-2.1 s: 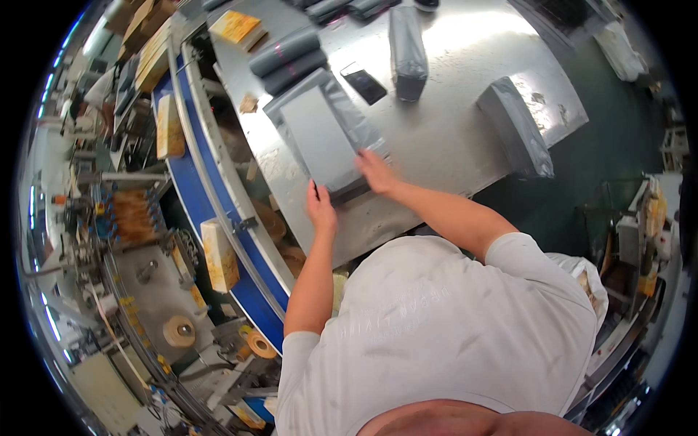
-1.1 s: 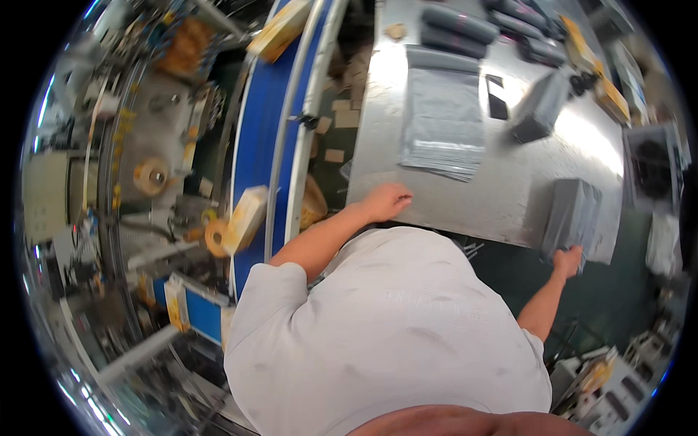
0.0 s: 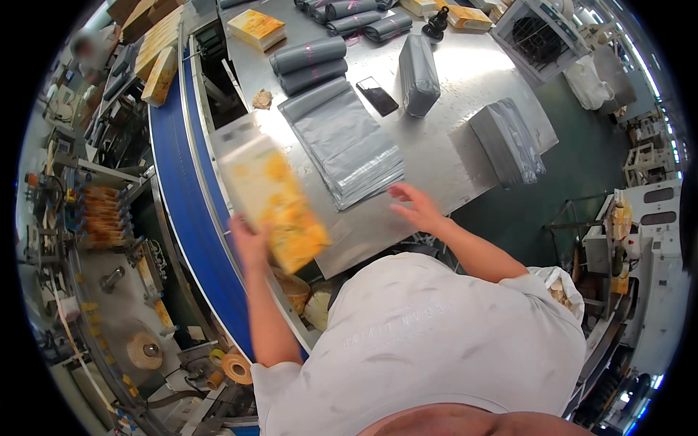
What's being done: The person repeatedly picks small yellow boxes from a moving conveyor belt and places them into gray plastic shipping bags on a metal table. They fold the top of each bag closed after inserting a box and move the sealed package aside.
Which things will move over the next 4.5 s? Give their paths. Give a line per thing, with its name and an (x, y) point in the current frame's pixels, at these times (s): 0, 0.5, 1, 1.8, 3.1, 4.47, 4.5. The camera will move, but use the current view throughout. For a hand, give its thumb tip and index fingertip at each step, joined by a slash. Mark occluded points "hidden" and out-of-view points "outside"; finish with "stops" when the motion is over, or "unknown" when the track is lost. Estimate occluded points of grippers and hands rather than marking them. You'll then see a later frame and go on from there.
yellow floral box: (273, 202) (382, 189) (397, 183) (398, 183) hidden hidden hidden
gray plastic shipping bag: (347, 147) (347, 147) (337, 123) (332, 126) (352, 160) (344, 144) (345, 143)
left hand: (271, 222)/(250, 212) (346, 166)/(318, 155) (370, 172)/(355, 154) (369, 195)/(351, 180) (350, 238)/(351, 237) (330, 188)/(323, 190) (338, 188)/(328, 187)
right hand: (394, 207)/(393, 186) (385, 172)/(379, 161) (391, 159)/(371, 143) (378, 156)/(378, 154) (359, 237)/(358, 231) (379, 164)/(382, 161) (374, 168)/(378, 161)

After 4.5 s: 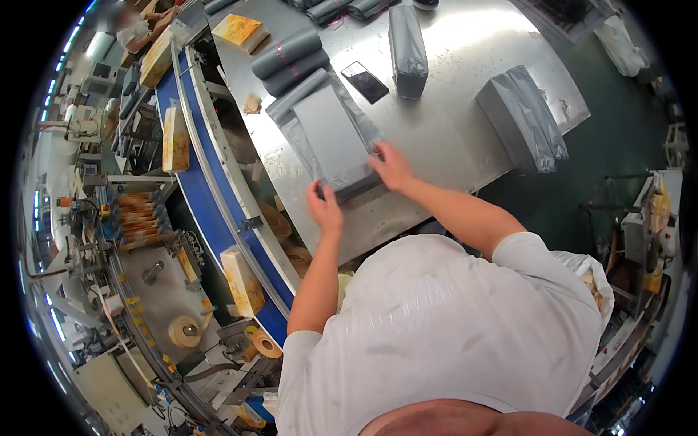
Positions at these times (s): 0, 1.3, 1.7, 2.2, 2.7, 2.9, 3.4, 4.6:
gray plastic shipping bag: (333, 138) (498, 129) stops
yellow floral box: hidden (247, 307) (232, 263) (353, 186) (365, 195) (376, 197) (379, 186) hidden
gray plastic shipping bag: hidden (321, 135) (321, 135) (321, 135) (321, 135) (315, 116) (319, 120) (336, 155)
left hand: (328, 187)/(320, 184) (274, 293)/(259, 295) (248, 277)/(233, 282) (347, 239)/(323, 210) (332, 164)/(307, 154) (344, 171)/(335, 154) (355, 183)/(336, 175) (347, 233)/(349, 231)
right hand: (365, 162)/(372, 151) (422, 197)/(418, 178) (425, 195)/(424, 182) (370, 192)/(373, 160) (378, 155)/(364, 143) (373, 141)/(351, 131) (376, 142)/(370, 136) (351, 234)/(348, 224)

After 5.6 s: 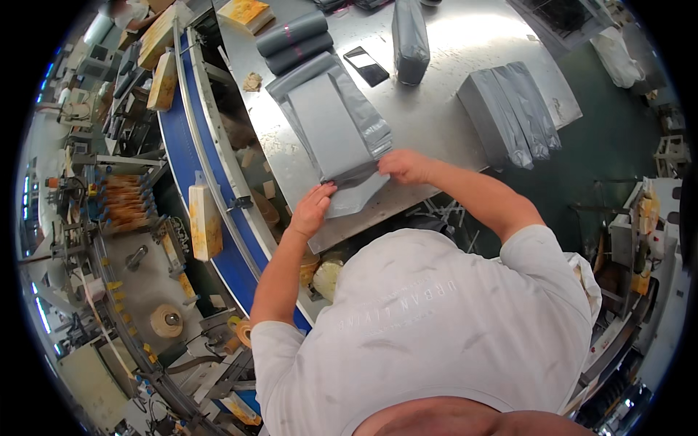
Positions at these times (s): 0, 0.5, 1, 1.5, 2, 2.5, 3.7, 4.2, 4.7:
gray plastic shipping bag: (329, 131) (335, 117) (472, 119) stops
yellow floral box: hidden hidden hidden (286, 374) (271, 347) (191, 267) (377, 163) (378, 177) hidden
gray plastic shipping bag: hidden hidden (333, 121) (333, 121) (333, 121) (333, 121) (319, 96) (329, 106) (343, 129)
left hand: (330, 201)/(330, 198) (342, 171)/(323, 162) (394, 192)/(395, 189) (312, 229)/(311, 225) (289, 333)/(273, 333) (213, 267)/(180, 266) (359, 155)/(331, 142) (338, 169)/(335, 165) (342, 203)/(341, 204)
right hand: (387, 174)/(384, 173) (359, 155)/(368, 138) (478, 166)/(489, 147) (429, 170)/(433, 145) (424, 173)/(422, 151) (398, 175)/(397, 155) (379, 132)/(367, 119) (389, 149)/(391, 148) (396, 205)/(400, 201)

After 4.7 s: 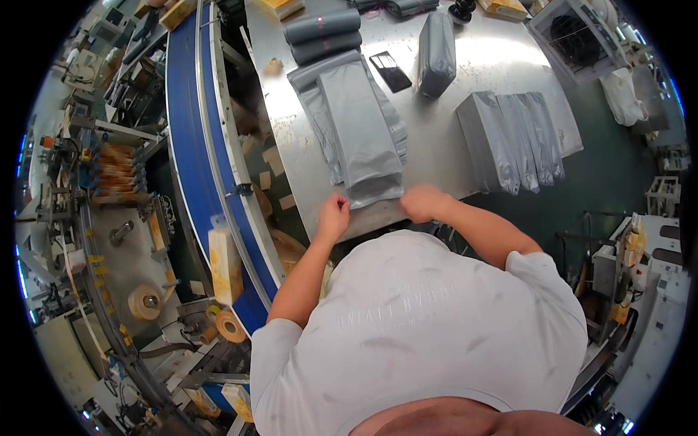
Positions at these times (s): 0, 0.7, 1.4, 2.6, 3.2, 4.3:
gray plastic shipping bag: (360, 129) (360, 128) (362, 123) (468, 143) (494, 145) (494, 145)
left hand: (347, 203)/(345, 204) (351, 205)/(351, 204) (354, 196)/(363, 188) (395, 214)/(398, 202) (324, 231)/(322, 225) (246, 306)/(227, 304)
right hand: (402, 211)/(405, 208) (366, 209)/(368, 206) (412, 179)/(402, 176) (467, 196)/(474, 171) (468, 164)/(484, 142) (429, 159)/(439, 144)

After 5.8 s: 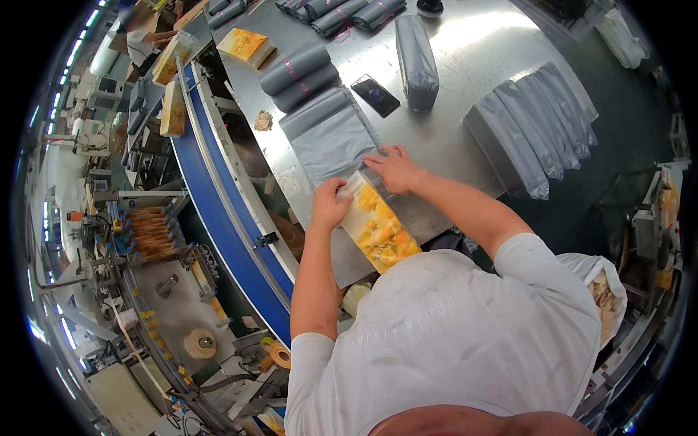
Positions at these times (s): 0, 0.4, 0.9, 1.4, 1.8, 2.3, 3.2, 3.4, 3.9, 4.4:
gray plastic shipping bag: (330, 140) (327, 142) (326, 148) (352, 172) (353, 171) (358, 180) (348, 159) (352, 166) (482, 155) (484, 155)
left hand: (352, 200)/(346, 185) (355, 195)/(334, 186) (338, 197)/(335, 197) (366, 243)/(362, 244) (370, 246)/(369, 244) (363, 253)/(365, 243) (349, 201)/(337, 198) (383, 221)/(366, 201) (394, 249)/(394, 239) (307, 317)/(299, 315)
right hand: (387, 178)/(366, 161) (391, 192)/(369, 177) (386, 181)/(389, 180) (425, 226)/(428, 225) (374, 247)/(370, 241) (498, 259)/(496, 255) (384, 174)/(391, 160) (386, 181)/(388, 164) (467, 206)/(469, 184) (460, 174)/(463, 155)

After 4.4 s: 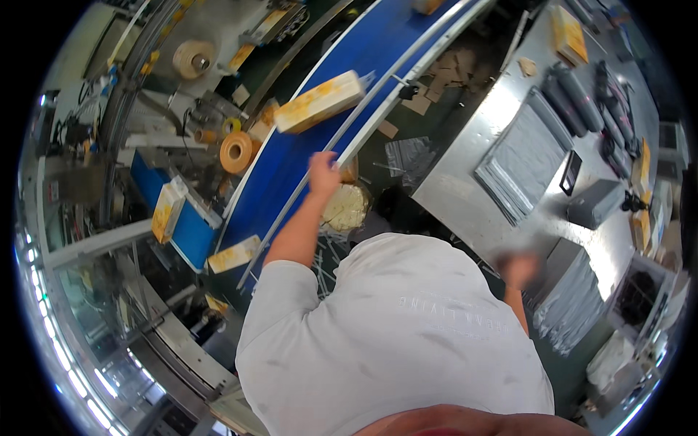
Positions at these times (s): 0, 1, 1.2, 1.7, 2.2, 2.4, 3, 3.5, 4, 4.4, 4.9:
yellow floral box: (234, 254) (270, 149) (438, 108) (492, 222) (494, 221) (497, 222) (509, 230) (516, 235) stops
gray plastic shipping bag: (523, 161) (523, 161) (523, 161) (523, 161) (530, 139) (531, 141) (541, 154) (540, 167) (550, 174) (552, 176) (512, 173)
left hand: (334, 167)/(332, 157) (292, 147)/(268, 123) (397, 106)/(381, 51) (510, 182)/(506, 149) (512, 179)/(514, 172) (516, 189)/(519, 180) (501, 203)/(502, 185) (486, 168)/(485, 165) (513, 152)/(511, 148) (496, 167)/(494, 162) (452, 193)/(451, 188)
right hand: (517, 254)/(531, 251) (525, 245)/(528, 241) (511, 228)/(522, 218) (506, 225)/(515, 211) (521, 198)/(531, 180) (523, 197)/(533, 177) (524, 215)/(534, 203) (504, 211)/(504, 211) (511, 213)/(508, 209) (510, 211)/(507, 207) (479, 233)/(479, 231)

